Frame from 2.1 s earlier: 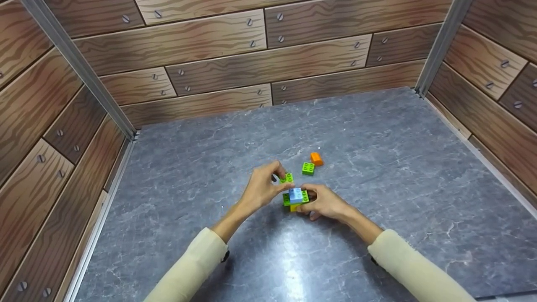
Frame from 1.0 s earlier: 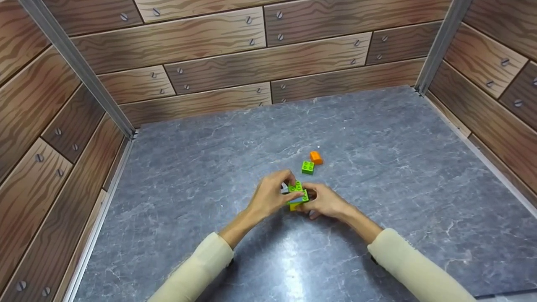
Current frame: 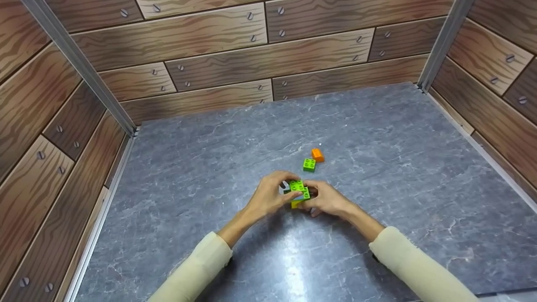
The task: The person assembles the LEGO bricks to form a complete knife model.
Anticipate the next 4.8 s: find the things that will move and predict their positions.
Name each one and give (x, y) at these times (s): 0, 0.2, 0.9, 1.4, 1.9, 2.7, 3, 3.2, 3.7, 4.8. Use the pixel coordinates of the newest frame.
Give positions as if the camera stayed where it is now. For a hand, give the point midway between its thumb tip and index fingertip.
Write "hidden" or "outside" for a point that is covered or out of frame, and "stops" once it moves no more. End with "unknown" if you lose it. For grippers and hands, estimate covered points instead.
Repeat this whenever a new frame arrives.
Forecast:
right hand: (303, 200) (303, 200) (303, 201) (303, 201) (313, 198) (333, 169) (331, 163) (324, 161) (317, 164) (312, 166)

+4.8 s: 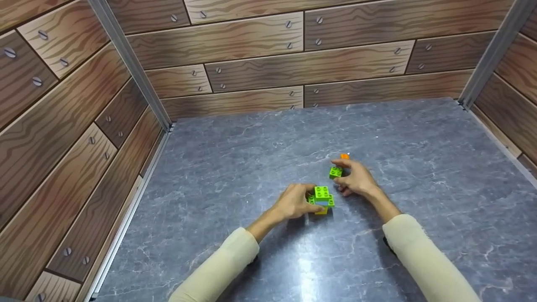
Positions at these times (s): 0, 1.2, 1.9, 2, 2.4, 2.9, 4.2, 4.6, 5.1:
lime green LEGO brick: (336, 173) (336, 174) (333, 167) (333, 166) (331, 167) (328, 174) (324, 187) stops
right hand: (339, 175) (341, 177) (340, 169) (339, 169) (337, 170) (335, 175) (331, 190) stops

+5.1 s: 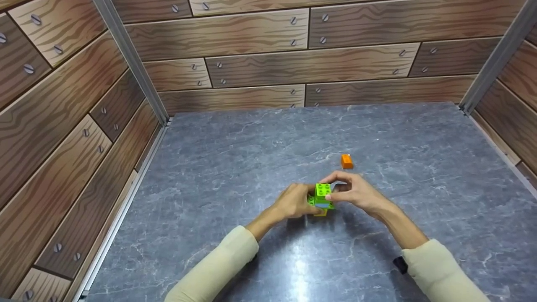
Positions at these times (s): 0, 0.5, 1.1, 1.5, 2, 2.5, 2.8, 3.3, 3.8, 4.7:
right hand: (330, 194) (329, 195) (329, 195) (329, 195) (329, 195) (329, 196) (330, 196) (329, 195) (338, 186) (360, 168)

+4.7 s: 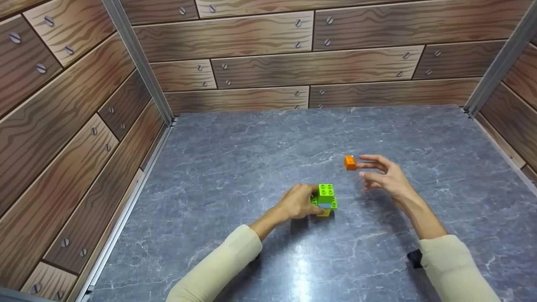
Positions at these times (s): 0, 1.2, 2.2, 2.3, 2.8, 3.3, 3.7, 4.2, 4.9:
orange curved LEGO brick: (350, 163) (350, 163) (349, 163) (349, 163) (348, 167) (348, 167) (346, 168) (342, 169) (338, 174)
right hand: (363, 169) (361, 163) (355, 166) (355, 167) (353, 171) (354, 170) (353, 170) (349, 171) (346, 176)

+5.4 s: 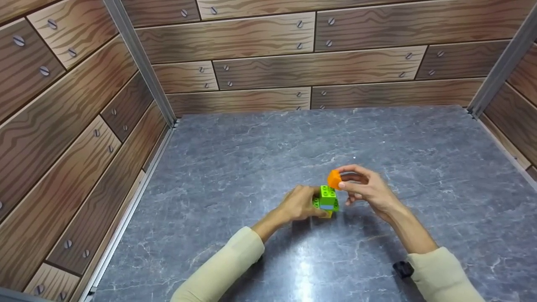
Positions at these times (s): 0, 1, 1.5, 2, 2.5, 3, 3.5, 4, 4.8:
right hand: (343, 181) (337, 188) (336, 190) stops

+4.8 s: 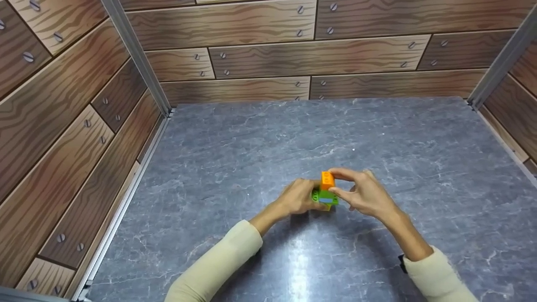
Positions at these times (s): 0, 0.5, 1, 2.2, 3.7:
lime green LEGO brick: (326, 196) (327, 196) (324, 196) (325, 185) (321, 177)
lime green LEGO brick: (326, 192) (326, 192) (325, 192) (326, 177) (320, 171)
orange curved LEGO brick: (328, 180) (328, 180) (326, 180) (328, 165) (320, 162)
left hand: (334, 203) (333, 203) (331, 202) (323, 195) (322, 190)
right hand: (334, 185) (334, 186) (338, 183) (337, 172) (331, 177)

